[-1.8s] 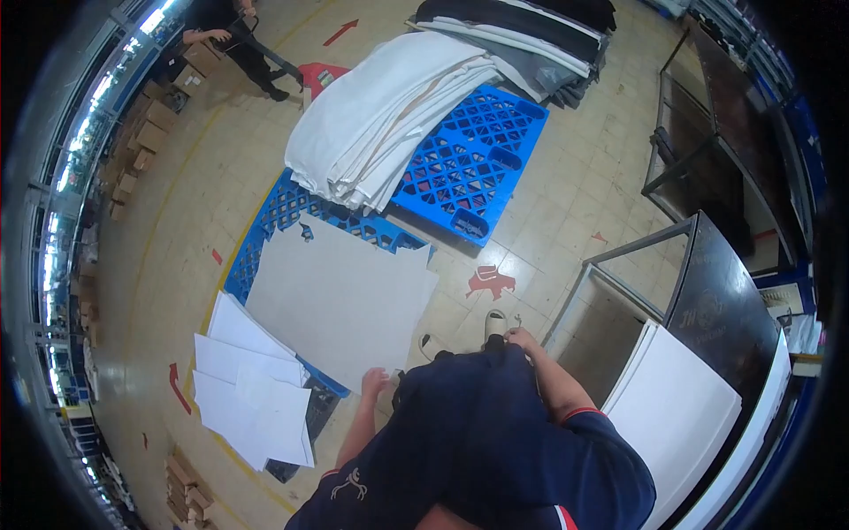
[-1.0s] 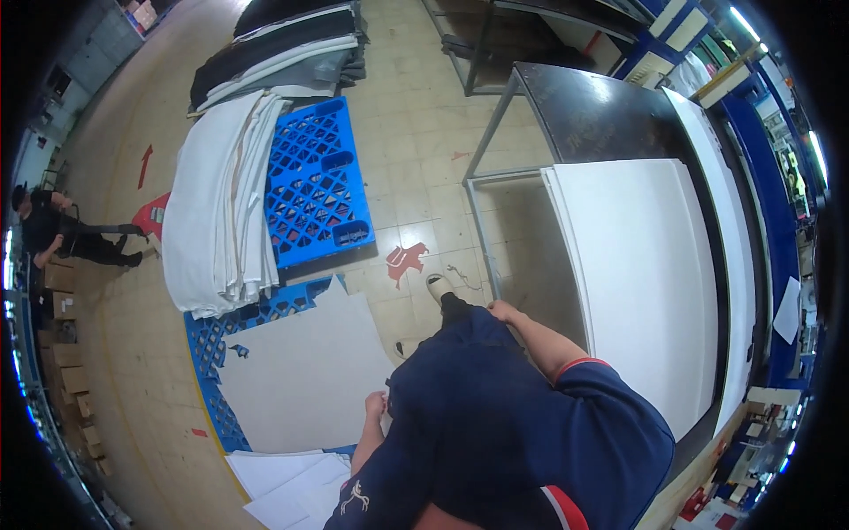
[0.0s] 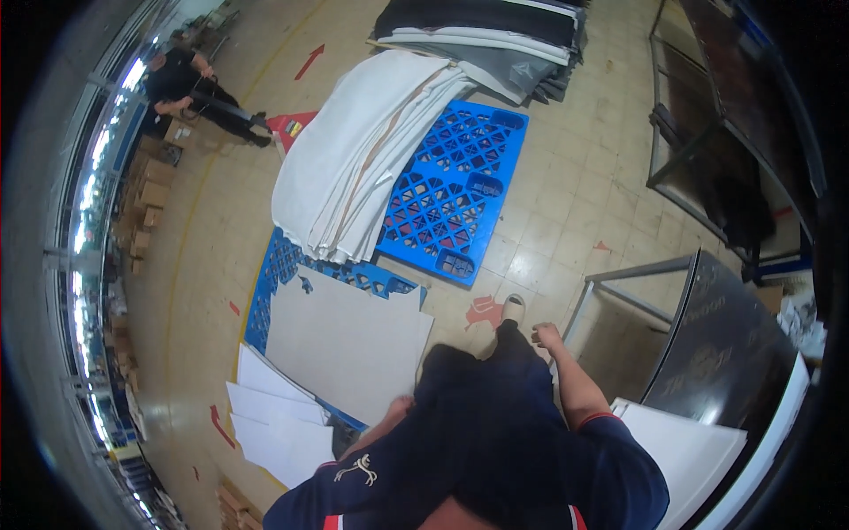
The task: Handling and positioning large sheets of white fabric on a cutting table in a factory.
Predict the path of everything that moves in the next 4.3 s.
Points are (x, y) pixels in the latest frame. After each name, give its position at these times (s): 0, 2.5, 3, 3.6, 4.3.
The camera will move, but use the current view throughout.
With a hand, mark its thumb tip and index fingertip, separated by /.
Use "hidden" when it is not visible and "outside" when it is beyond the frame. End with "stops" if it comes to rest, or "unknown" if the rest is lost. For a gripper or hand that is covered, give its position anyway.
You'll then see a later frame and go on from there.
left hand: (413, 397)/(413, 403) (417, 224)/(415, 231) (377, 189)/(381, 192) (383, 187)/(388, 195) (405, 195)/(411, 204)
right hand: (535, 327)/(531, 329) (435, 91)/(441, 97) (487, 84)/(490, 90) (454, 103)/(458, 108) (466, 94)/(473, 99)

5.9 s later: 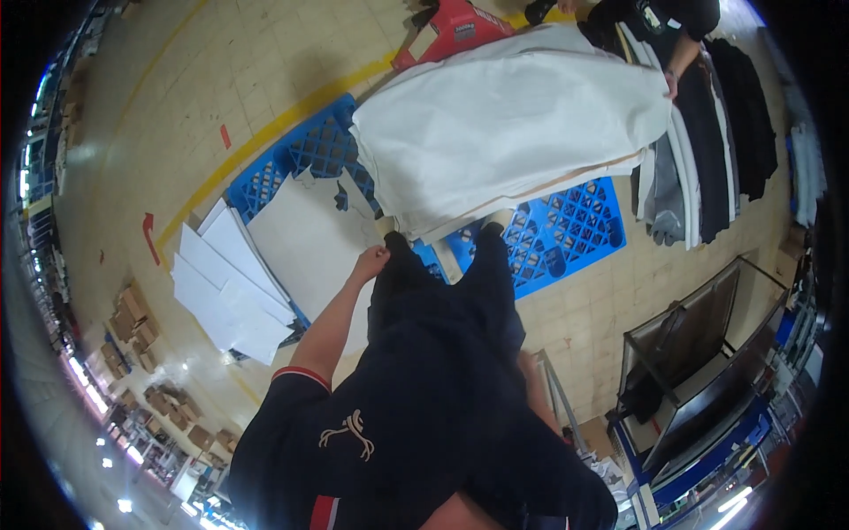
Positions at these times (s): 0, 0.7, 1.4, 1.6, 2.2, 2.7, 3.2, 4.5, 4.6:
bundle of white fabric sheets: (511, 126) (511, 126) (494, 160) (485, 153) (500, 145) (474, 154) (470, 161) (458, 145) (465, 140)
left hand: (389, 254)/(386, 254) (380, 262)/(374, 263) (386, 283)/(374, 258) (382, 276)/(370, 252) (387, 276)/(376, 255) (383, 281)/(372, 261) (380, 280)/(368, 260) (363, 264)/(355, 245) (363, 262)/(354, 242)
right hand: (526, 344)/(530, 343) (520, 283)/(516, 285) (461, 216)/(460, 222) (442, 197)/(441, 206) (419, 195)/(423, 196) (401, 189)/(404, 188) (384, 210)/(390, 211) stops

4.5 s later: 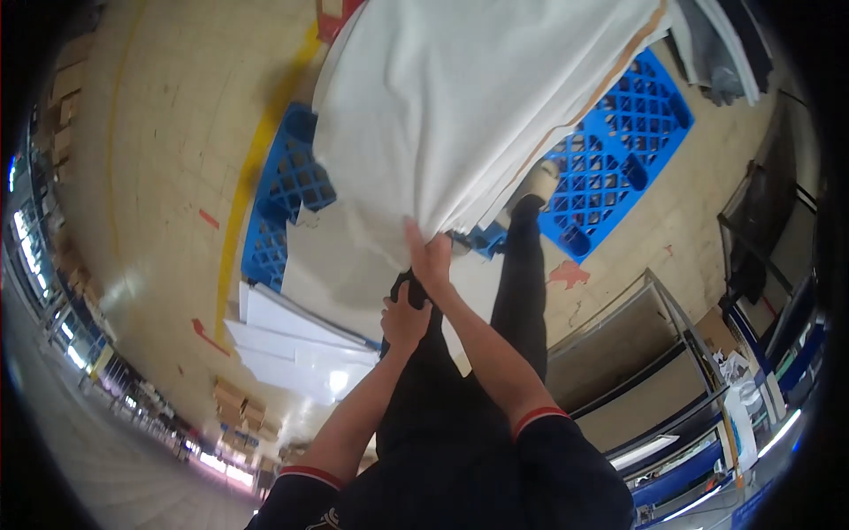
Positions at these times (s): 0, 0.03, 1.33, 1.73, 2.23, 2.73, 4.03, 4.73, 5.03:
bundle of white fabric sheets: (471, 86) (476, 76) (481, 75) (470, 98) (467, 93) (482, 74) (714, 350) (780, 257) (804, 262)
left hand: (432, 304)/(411, 283) (429, 301)/(408, 280) (417, 204)/(435, 217) (432, 206)/(443, 209) (427, 197)/(441, 198) (451, 210)/(450, 208) (492, 276)/(484, 258) (745, 164)/(734, 170) unknown
right hand: (421, 223)/(427, 222) (419, 227)/(423, 227) (446, 227)/(444, 225) (473, 217)/(478, 222) (458, 204)/(462, 207) (477, 219)/(462, 218) (597, 469)/(597, 442) (781, 418)/(778, 395) unknown

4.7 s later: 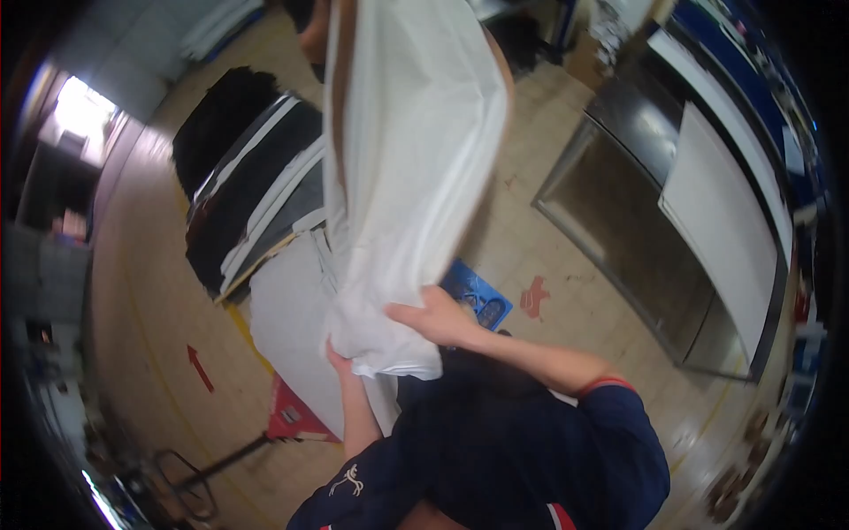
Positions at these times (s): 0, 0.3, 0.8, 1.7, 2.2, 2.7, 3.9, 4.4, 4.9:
bundle of white fabric sheets: (411, 166) (399, 108) (371, 43) outside outside outside outside outside outside
left hand: (334, 329)/(348, 315) (296, 278)/(311, 262) (302, 188)/(306, 181) (371, 35)/(370, 37) (453, 1)/(444, 9) (436, 46)/(440, 55) (459, 17)/(456, 25) (464, 26)/(459, 35) (462, 8)/(457, 15)
right hand: (402, 305)/(404, 301) (388, 258)/(391, 249) (426, 128)/(424, 135) outside outside (521, 10)/(528, 16) outside/(531, 1) (527, 7)/(530, 10) outside

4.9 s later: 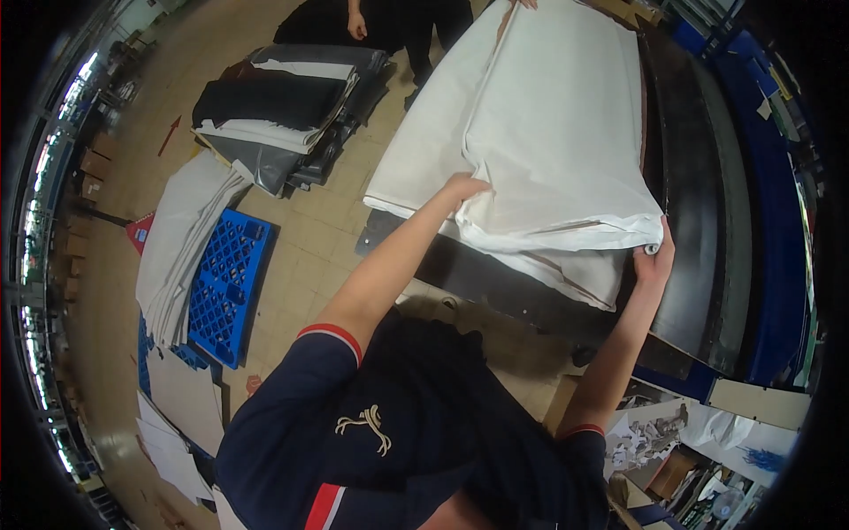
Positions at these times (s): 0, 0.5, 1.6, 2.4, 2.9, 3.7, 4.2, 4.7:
bundle of white fabric sheets: (544, 119) (538, 141) (540, 127) (533, 118) (543, 124) (517, 124) (517, 124) hidden
left hand: (488, 187)/(481, 186) (453, 213)/(454, 215) (429, 200)/(426, 203) (388, 173)/(379, 170) (405, 201)/(389, 192) (377, 232)/(370, 224) (263, 343)/(263, 345) (260, 395)/(266, 398)
right hand: (661, 219)/(649, 209) (606, 293)/(605, 287) (584, 293)/(585, 292) (572, 274)/(577, 281) (611, 287)/(626, 278) (525, 294)/(542, 283) (350, 306)/(354, 307) (317, 266)/(320, 269)

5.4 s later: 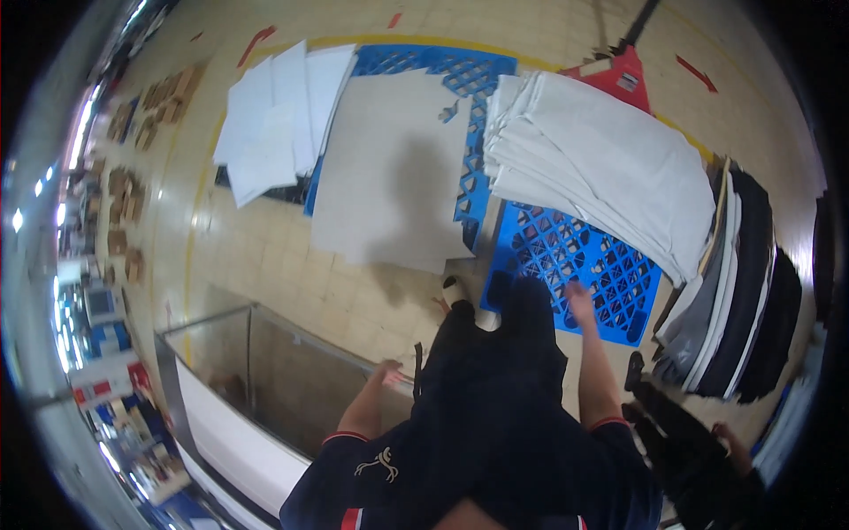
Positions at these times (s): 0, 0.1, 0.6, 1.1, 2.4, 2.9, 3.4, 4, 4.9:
bundle of white fabric sheets: (610, 159) (610, 159) (610, 159) (596, 169) (554, 169) (552, 162) (575, 164) (550, 163) (557, 147)
left hand: (403, 366)/(403, 374) (397, 299)/(399, 300) (424, 125)/(422, 132) (522, 120)/(520, 124) (570, 96)/(570, 103) (528, 141)/(522, 148) (532, 138)/(526, 143) (511, 154)/(500, 157) (587, 87)/(587, 95)
right hand: (568, 287)/(567, 290) (575, 336)/(576, 339) (494, 214)/(494, 217) (469, 182)/(482, 192) (425, 148)/(429, 160) (434, 147)/(435, 163) (424, 157)/(419, 166) (442, 174)/(435, 178) (436, 162)/(431, 168)

